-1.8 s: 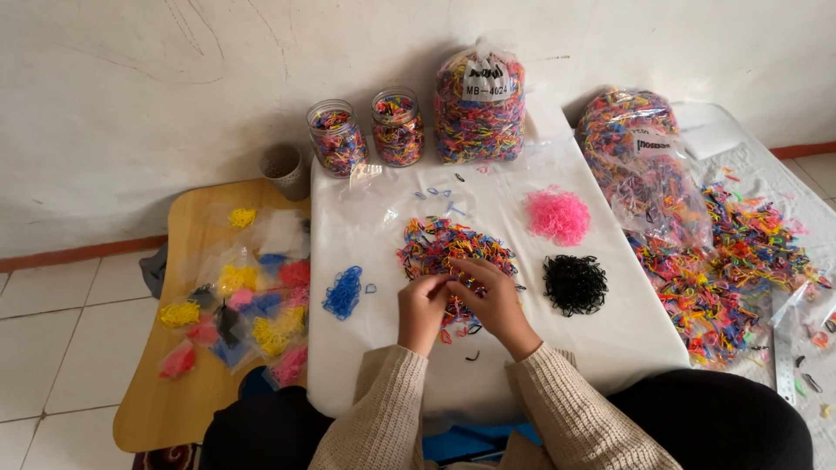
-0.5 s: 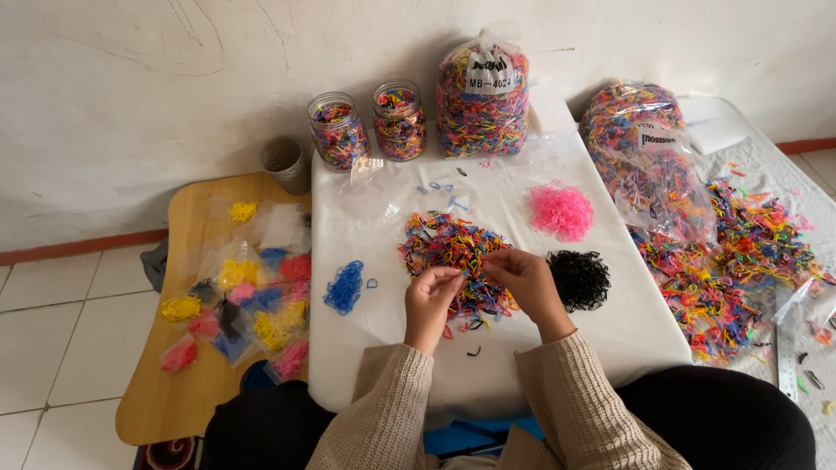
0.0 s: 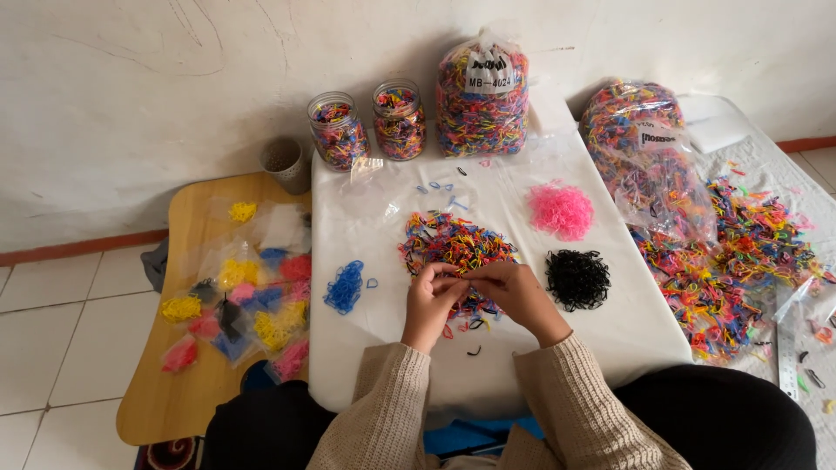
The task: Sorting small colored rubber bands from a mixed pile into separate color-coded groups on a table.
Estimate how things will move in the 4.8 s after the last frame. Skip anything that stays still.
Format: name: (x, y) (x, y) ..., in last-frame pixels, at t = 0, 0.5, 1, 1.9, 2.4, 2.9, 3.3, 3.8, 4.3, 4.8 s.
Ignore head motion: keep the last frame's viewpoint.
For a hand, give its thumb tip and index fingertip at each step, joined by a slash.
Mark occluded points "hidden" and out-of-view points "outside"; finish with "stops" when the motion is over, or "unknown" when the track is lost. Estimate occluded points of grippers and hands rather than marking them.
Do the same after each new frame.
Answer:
small bunch of blue rubber bands: hidden hidden hidden hidden (475, 277) (470, 284) (472, 282) (470, 286) (465, 293) (466, 294)
left hand: (469, 284)/(460, 271) (443, 273)/(441, 265) (350, 284)/(348, 268) (451, 292)/(457, 282) (464, 290)/(465, 276) (457, 278)/(467, 268) (463, 286)/(469, 274) stops
right hand: (475, 283)/(464, 273) (455, 274)/(448, 263) (471, 284)/(473, 277) (478, 290)/(472, 280) (488, 277)/(487, 271) (478, 282)/(476, 276) (481, 273)/(475, 268) (482, 274)/(479, 264) (472, 288)/(476, 273) (488, 275)/(488, 269)

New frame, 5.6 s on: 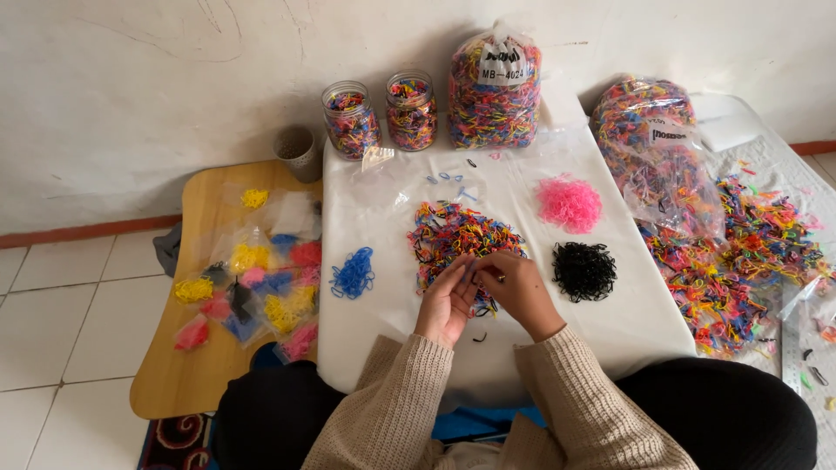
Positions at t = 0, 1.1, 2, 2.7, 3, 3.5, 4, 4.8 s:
left hand: (462, 267)/(465, 255) (459, 265)/(452, 254) (364, 265)/(359, 245) (450, 285)/(445, 275) (452, 270)/(451, 263) (455, 274)/(464, 260) (465, 291)/(466, 282) (461, 274)/(469, 261)
right hand: (480, 271)/(474, 267) (468, 281)/(467, 276) (511, 257)/(512, 250) (504, 262)/(507, 257) (500, 262)/(497, 249) (487, 282)/(482, 270) (489, 265)/(485, 249) (490, 264)/(489, 247)

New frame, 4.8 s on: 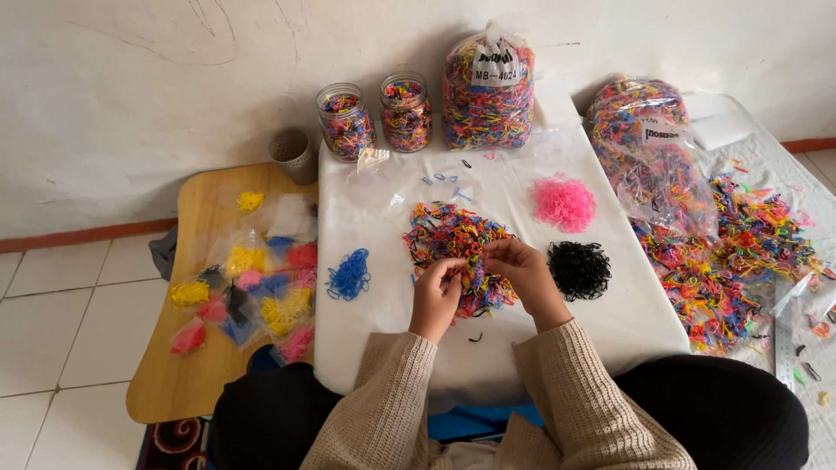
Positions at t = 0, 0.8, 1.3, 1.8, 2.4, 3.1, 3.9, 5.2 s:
left hand: (458, 275)/(465, 261) (460, 289)/(456, 285) (457, 275)/(450, 262) (473, 293)/(469, 290) (470, 263)/(481, 257) (355, 247)/(358, 249) (474, 276)/(455, 251) (465, 270)/(468, 262)
right hand: (486, 264)/(485, 247) (489, 275)/(484, 269) (500, 266)/(498, 257) (490, 281)/(489, 276) (483, 270)/(482, 259) (490, 276)/(486, 269) (500, 263)/(502, 262) (472, 272)/(463, 268)

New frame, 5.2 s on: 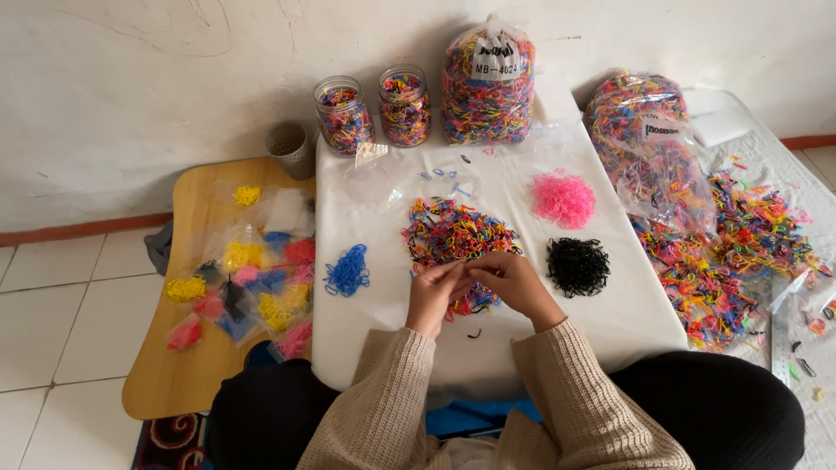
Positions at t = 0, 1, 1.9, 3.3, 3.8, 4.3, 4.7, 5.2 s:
left hand: (463, 267)/(467, 259) (472, 279)/(467, 254) (378, 246)/(372, 240) (406, 252)/(397, 231) (404, 253)/(407, 248) (344, 262)/(339, 252) (406, 263)/(390, 239) (482, 279)/(477, 265)
right hand: (470, 269)/(462, 265) (491, 268)/(489, 256) (476, 292)/(473, 279) (497, 257)/(496, 248) (500, 267)/(497, 260) (488, 300)/(490, 296) (486, 279)/(488, 275) (481, 273)/(479, 266)

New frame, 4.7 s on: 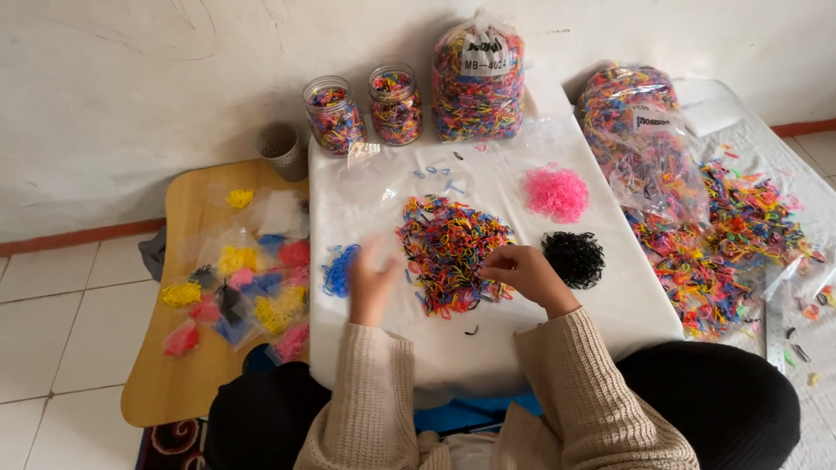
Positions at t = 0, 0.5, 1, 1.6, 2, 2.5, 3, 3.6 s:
small bunch of blue rubber bands: hidden (471, 264) (471, 259) (472, 263) (468, 266) (465, 266) (353, 254) hidden
left hand: (401, 260)/(384, 237) (477, 274)/(471, 261) (461, 266)/(465, 250) (460, 263)/(467, 255) (460, 262)/(469, 255) (452, 261)/(464, 256) (341, 246)/(345, 242) (346, 255)/(328, 247)
right hand: (480, 274)/(483, 270) (476, 268)/(474, 261) (478, 268)/(476, 254) (481, 267)/(477, 255) (475, 263)/(468, 253) (471, 266)/(474, 266) (505, 269)/(499, 262) (472, 288)/(475, 288)

